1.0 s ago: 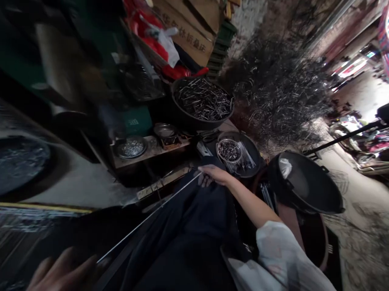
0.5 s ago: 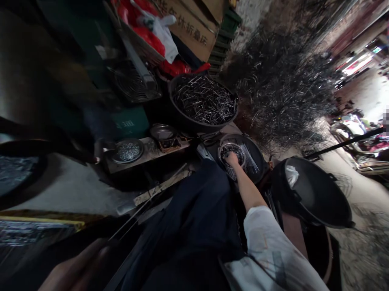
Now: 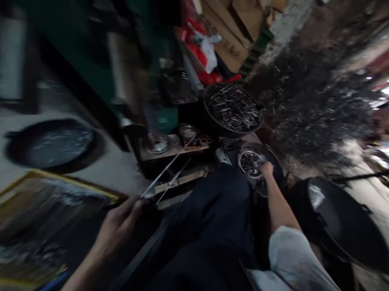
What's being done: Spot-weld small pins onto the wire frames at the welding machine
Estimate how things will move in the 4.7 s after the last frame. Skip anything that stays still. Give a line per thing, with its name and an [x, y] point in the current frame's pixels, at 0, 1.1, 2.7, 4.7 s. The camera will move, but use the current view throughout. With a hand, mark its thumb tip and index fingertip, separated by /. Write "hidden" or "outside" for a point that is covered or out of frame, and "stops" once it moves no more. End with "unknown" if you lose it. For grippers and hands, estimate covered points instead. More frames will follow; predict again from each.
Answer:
rectangular wire frame: [170, 170] [131, 185] [117, 183] [159, 174]
left hand: [142, 203]/[143, 203] [101, 234]/[116, 224] [87, 235]/[103, 226] [135, 198]/[137, 197]
right hand: [260, 164]/[259, 164] [150, 160]/[160, 160] [141, 155]/[151, 157] [244, 158]/[244, 157]

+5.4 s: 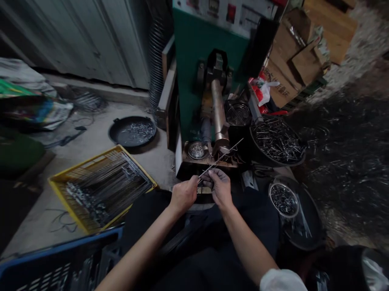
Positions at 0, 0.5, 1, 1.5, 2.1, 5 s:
rectangular wire frame: [218, 161] [217, 156] [216, 153] [216, 153] [226, 150] [216, 188]
left hand: [197, 182]/[198, 182] [198, 175]/[199, 176] [199, 172]/[200, 174] [199, 171]/[201, 172] [202, 161]/[203, 164] [193, 186]/[194, 189]
right hand: [209, 170]/[210, 172] [210, 165]/[211, 166] [211, 162]/[213, 162] [211, 160]/[213, 161] [216, 159]/[218, 161] [265, 169]/[263, 168]

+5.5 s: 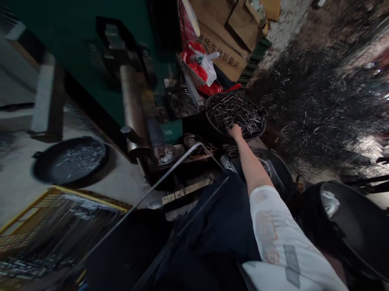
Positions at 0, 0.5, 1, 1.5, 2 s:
rectangular wire frame: [187, 203] [188, 219] [185, 208] [184, 210] [185, 211]
small bent wire piece: hidden hidden [203, 177] [184, 168] [181, 168]

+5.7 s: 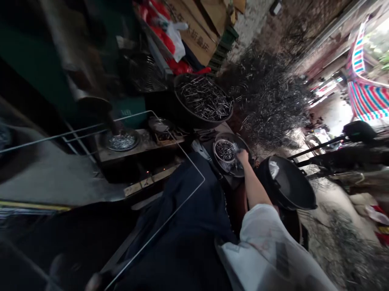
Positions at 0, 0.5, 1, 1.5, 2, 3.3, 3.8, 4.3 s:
rectangular wire frame: hidden hidden [132, 174] [127, 178] [130, 181] [82, 101] [65, 91] [67, 90]
small bent wire piece: hidden hidden [104, 129] [95, 134] [100, 135] [39, 50] [15, 26] [5, 20]
straight metal rod: hidden hidden hidden [142, 173] [139, 176] [88, 102] [79, 92] [81, 96]
right hand: [236, 151]/[235, 151] [234, 152]/[235, 153] [242, 152]/[242, 152] [171, 209]/[152, 199] [172, 213]/[150, 209] [132, 137]/[123, 126] [123, 134]/[120, 124] [157, 112]/[162, 120]

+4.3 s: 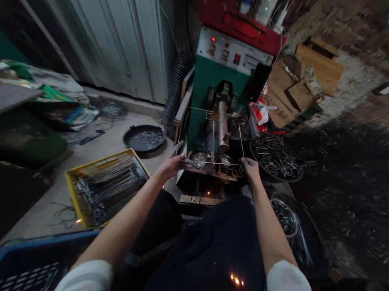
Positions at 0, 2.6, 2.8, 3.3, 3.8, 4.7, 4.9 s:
rectangular wire frame: hidden [204, 198] [202, 191] [205, 187] [200, 184] [198, 180] [198, 177]
left hand: [186, 155]/[182, 143] [179, 212]/[183, 210] [178, 207]/[181, 205] [182, 205]/[184, 202] [177, 204]/[178, 200] [175, 204]/[177, 199] [175, 202]/[177, 197]

